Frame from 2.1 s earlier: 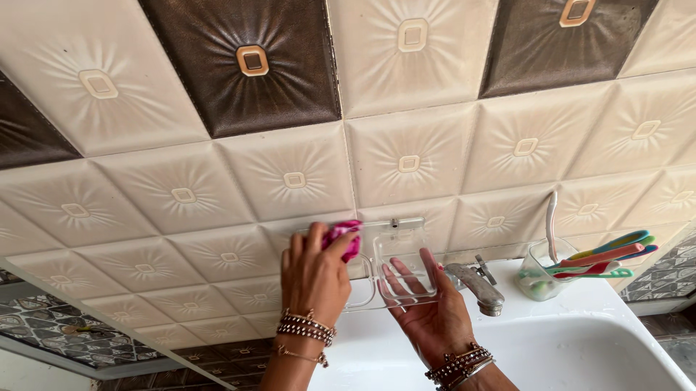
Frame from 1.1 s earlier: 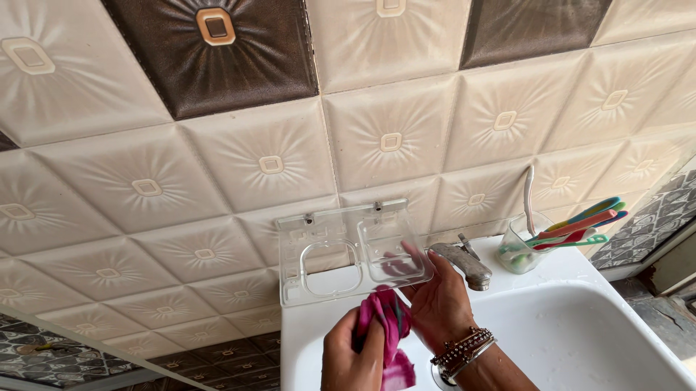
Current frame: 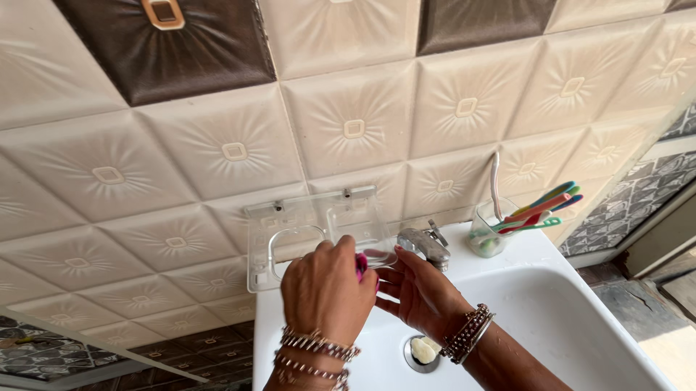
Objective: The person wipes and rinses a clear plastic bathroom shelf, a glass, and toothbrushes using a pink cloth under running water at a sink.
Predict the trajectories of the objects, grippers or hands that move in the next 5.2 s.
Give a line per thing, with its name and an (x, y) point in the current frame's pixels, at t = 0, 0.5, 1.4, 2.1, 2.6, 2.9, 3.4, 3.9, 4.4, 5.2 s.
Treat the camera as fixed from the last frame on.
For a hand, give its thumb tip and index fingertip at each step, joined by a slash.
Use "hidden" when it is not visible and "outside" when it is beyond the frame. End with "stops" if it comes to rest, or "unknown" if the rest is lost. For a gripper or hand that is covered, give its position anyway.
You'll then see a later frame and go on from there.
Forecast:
pink patterned cloth: (360, 264) outside outside outside outside (408, 373) (419, 357) (461, 365) (465, 347) (449, 355)
small cream soap bar: (424, 349) (424, 349) (505, 363) (440, 361) (405, 371) (378, 380) (413, 366) hidden hidden hidden
left hand: (367, 274)/(351, 267) (422, 339)/(449, 320) (423, 344)/(434, 336) (402, 329)/(419, 325) (367, 333)/(359, 358) (389, 346)/(387, 348) (417, 330)/(410, 350) (422, 296)/(435, 321) (512, 346)/(477, 339) (418, 324)/(426, 306)
right hand: (398, 248)/(367, 262) outside/(481, 334) (481, 377)/(466, 352) (429, 330)/(415, 323) (379, 373)/(378, 370) (413, 334)/(426, 349) (442, 315)/(445, 314) (446, 332)/(421, 333) (463, 321)/(437, 311) (462, 335)/(444, 330)

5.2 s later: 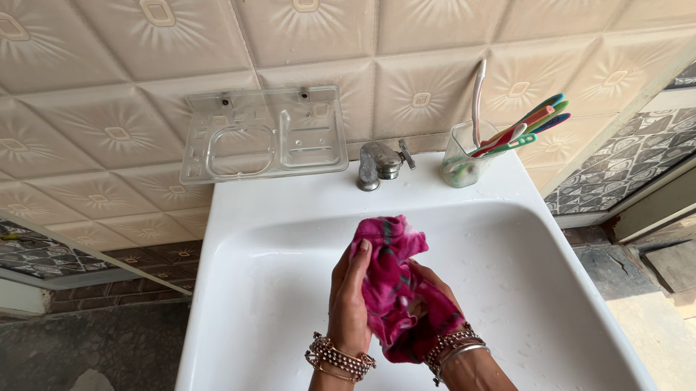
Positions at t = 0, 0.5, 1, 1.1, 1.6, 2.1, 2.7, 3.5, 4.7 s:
pink patterned cloth: (394, 285) (382, 283) (366, 287) (361, 289) (361, 294) (373, 275) (396, 261) (421, 200) (398, 241)
small cream soap bar: hidden hidden hidden hidden (382, 303) (366, 290) (347, 275) (387, 214) (398, 258)
left hand: (360, 247)/(376, 233) (325, 255)/(338, 236) (306, 256)/(321, 251) (283, 253)/(305, 249) (288, 269)/(287, 254) (359, 261)/(375, 252) (329, 244)/(336, 237) (378, 181)/(375, 194) (406, 251)/(394, 213)
right hand: (414, 270)/(397, 265) (403, 264)/(380, 260) (393, 274)/(377, 270) (400, 270)/(378, 277) (426, 281)/(395, 281) (392, 265)/(383, 271) (429, 227)/(410, 235) (403, 157)/(409, 151) (407, 230)/(381, 235)

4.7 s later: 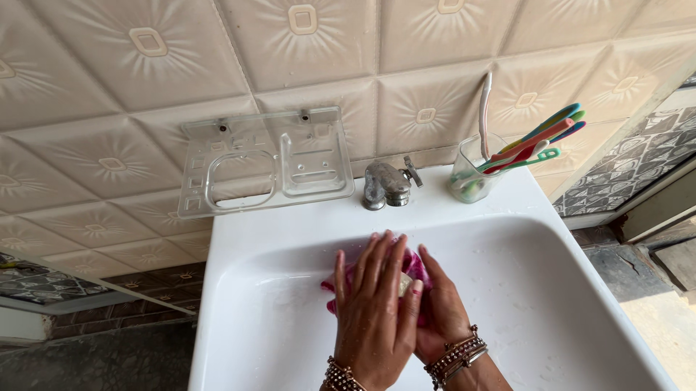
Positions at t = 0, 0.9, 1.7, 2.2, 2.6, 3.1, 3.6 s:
pink patterned cloth: (405, 272) (361, 310) (350, 298) (360, 308) (333, 314) (339, 299) (335, 302)
small cream soap bar: (403, 285) (295, 308) (328, 299) (351, 293) (350, 311) hidden hidden
left hand: (413, 282)/(398, 240) (274, 263)/(297, 266) (292, 258)/(308, 294) (314, 273)/(331, 270) (325, 280)/(357, 270) (340, 247)/(359, 272) (338, 270)/(347, 291)
right hand: (411, 252)/(384, 257) (389, 280)/(366, 281) (372, 285)/(343, 275) (372, 273)/(353, 270) (348, 299)/(345, 274) (378, 294)/(379, 248) (384, 283)/(384, 271)

